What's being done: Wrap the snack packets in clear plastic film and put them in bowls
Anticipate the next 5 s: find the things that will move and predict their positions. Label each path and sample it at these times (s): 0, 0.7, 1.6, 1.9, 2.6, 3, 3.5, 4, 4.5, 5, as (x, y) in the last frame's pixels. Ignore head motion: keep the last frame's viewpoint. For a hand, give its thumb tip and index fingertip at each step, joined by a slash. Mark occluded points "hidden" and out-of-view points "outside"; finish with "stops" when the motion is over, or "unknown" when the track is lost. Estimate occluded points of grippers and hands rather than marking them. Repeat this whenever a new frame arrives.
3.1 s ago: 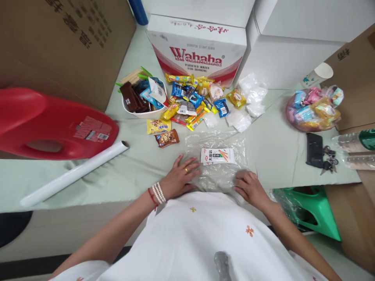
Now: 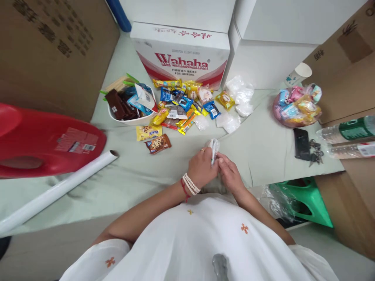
white biscuit-stick snack packet: (213, 151) (292, 100) (302, 91) (302, 76) (301, 71) stops
clear plastic film sheet: (213, 151) (292, 100) (302, 91) (302, 76) (301, 71) stops
pink bowl of wrapped snacks: (296, 108) (296, 108) (303, 95) (303, 81) (301, 76) stops
clear plastic film sheet: (228, 122) (228, 122) (228, 122) (228, 122) (227, 122) (237, 140) (228, 144) (235, 136) (223, 147) (218, 147)
clear plastic film sheet: hidden hidden hidden hidden hidden hidden hidden (187, 134) (194, 121) (194, 121)
left hand: (215, 160)/(214, 158) (201, 166)/(198, 160) (175, 170)/(178, 170) (175, 172)/(177, 170) (174, 174)/(177, 172) (177, 169)/(180, 170) (210, 163)/(208, 154) (193, 145)/(190, 144) (211, 146)/(213, 148) (215, 151)/(215, 153)
right hand: (219, 159)/(213, 154) (303, 101)/(303, 97) (297, 108)/(293, 105) (298, 96)/(297, 92) (237, 121)/(235, 114) (247, 123)/(250, 124) (226, 149)/(226, 146) (228, 145)/(229, 143) (216, 156)/(219, 155) (218, 152)/(218, 149)

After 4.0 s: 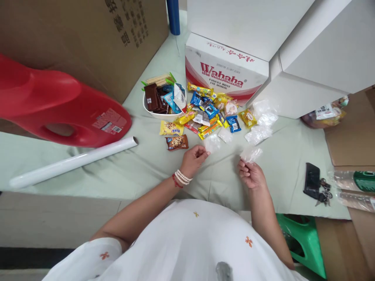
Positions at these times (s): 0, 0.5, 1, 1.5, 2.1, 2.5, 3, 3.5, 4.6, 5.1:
clear plastic film sheet: (251, 155) (237, 163) (233, 162) (228, 160) (218, 171) (220, 163) (221, 172) (217, 166) (223, 168) (233, 160)
clear plastic film sheet: (212, 143) (228, 138) stops
left hand: (210, 153)/(206, 150) (228, 159)/(228, 161) (230, 165)/(229, 167) (218, 158)/(213, 157) (212, 154)/(208, 154) (233, 173)/(223, 176) (215, 168)/(206, 168) (203, 166)/(198, 162) (211, 183)/(211, 182) (222, 186)/(231, 188)
right hand: (243, 162)/(244, 160) (230, 170)/(232, 169) (235, 167)/(233, 163) (239, 174)/(236, 178) (235, 169)/(235, 173) (230, 174)/(229, 177) (236, 178)/(234, 177) (229, 164)/(228, 167) (235, 177)/(238, 172) (236, 178)/(240, 172)

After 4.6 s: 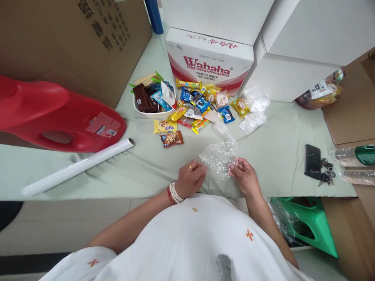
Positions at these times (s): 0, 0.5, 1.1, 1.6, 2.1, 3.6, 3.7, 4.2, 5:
clear plastic film sheet: (219, 158) (228, 150) (229, 157) (228, 162) (223, 165) (224, 168) (222, 164) (217, 164) (222, 165)
left hand: (208, 173)/(207, 173) (218, 175)/(227, 175) (231, 166)/(225, 173) (224, 158)/(221, 162) (204, 158)/(207, 150) (217, 145)/(211, 150) (206, 136)/(203, 142) (193, 131)/(196, 131) (205, 170)/(208, 159)
right hand: (231, 165)/(235, 161) (231, 165)/(236, 161) (240, 162)/(241, 159) (231, 167)/(232, 169) (240, 170)/(242, 162) (244, 160)/(241, 160) (251, 160)/(249, 160) (232, 141)/(232, 142) (161, 116)/(158, 114)

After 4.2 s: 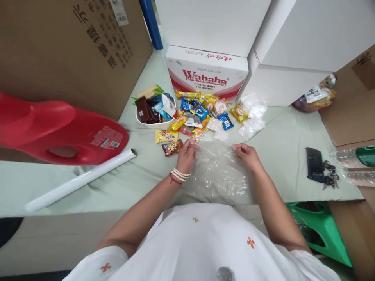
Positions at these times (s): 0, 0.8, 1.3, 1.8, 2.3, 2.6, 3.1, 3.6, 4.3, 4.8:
clear plastic film sheet: (219, 170) (224, 171) (224, 171) (224, 171) (224, 171) (224, 171) (224, 171) (216, 173) (219, 158) (218, 160)
white plastic bowl: (156, 112) (150, 110) (179, 102) (266, 75) (281, 129) stops
bunch of brown, blue and green snack packets: (154, 105) (151, 106) (172, 108) (191, 109) stops
yellow cake snack packet: hidden hidden hidden (194, 111) (194, 111) (192, 114) (216, 158) (218, 164) stops
left hand: (193, 140)/(197, 139) (207, 177)/(209, 166) (207, 177)/(210, 164) (205, 176)/(209, 163) (207, 174)/(211, 163) (207, 175)/(211, 164) (205, 175)/(206, 158) (191, 191)/(197, 189) (192, 141)/(196, 137) (212, 163)/(213, 165)
right hand: (232, 147)/(233, 147) (162, 126)/(159, 124) (196, 111)/(200, 114) (268, 102)/(274, 110) (271, 135)/(272, 132) (201, 115)/(201, 104) (221, 159)/(220, 156) (233, 194)/(229, 190) (223, 144)/(224, 132) (224, 163)/(215, 162)

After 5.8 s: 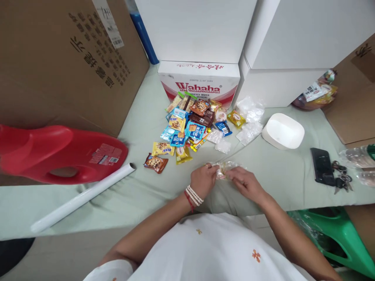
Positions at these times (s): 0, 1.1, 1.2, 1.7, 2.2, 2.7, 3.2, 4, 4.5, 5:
clear plastic film sheet: (225, 169) (296, 129) (292, 128) (273, 126) stops
clear plastic film sheet: (223, 146) (223, 146) (223, 146) (223, 146) (221, 153) (225, 169) (220, 174) (225, 165) (216, 166) (218, 171)
yellow cake snack packet: (223, 171) (296, 129) (292, 128) (273, 126) stops
left hand: (216, 172)/(219, 168) (206, 188)/(208, 175) (196, 188)/(196, 178) (185, 189)/(184, 185) (197, 182)/(197, 184) (209, 173)/(209, 176) (216, 169)/(215, 173) (199, 167)/(201, 168) (201, 158)/(199, 163) (197, 162)/(195, 167)
right hand: (231, 178)/(222, 173) (304, 133)/(308, 129) unknown

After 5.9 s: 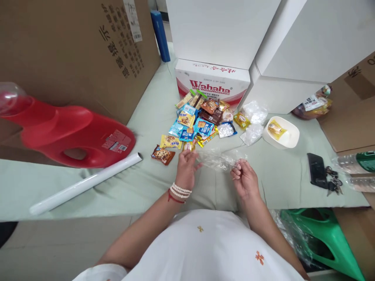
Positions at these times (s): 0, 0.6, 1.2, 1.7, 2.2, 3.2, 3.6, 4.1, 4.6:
clear plastic film sheet: (219, 160) (223, 157) (234, 153) (225, 158) (228, 162) (215, 173) stops
left hand: (196, 149)/(190, 151) (218, 153)/(214, 161) (224, 152)/(223, 161) (195, 159)/(192, 169) (207, 181)/(219, 170) (208, 189)/(211, 174) stops
right hand: (239, 159)/(242, 165) (238, 165)/(242, 172) (238, 166)/(242, 170) (253, 155)/(256, 160) (231, 175)/(231, 158) (219, 119)/(221, 123) (213, 118)/(218, 121) (214, 117)/(218, 111) (222, 118)/(222, 115)

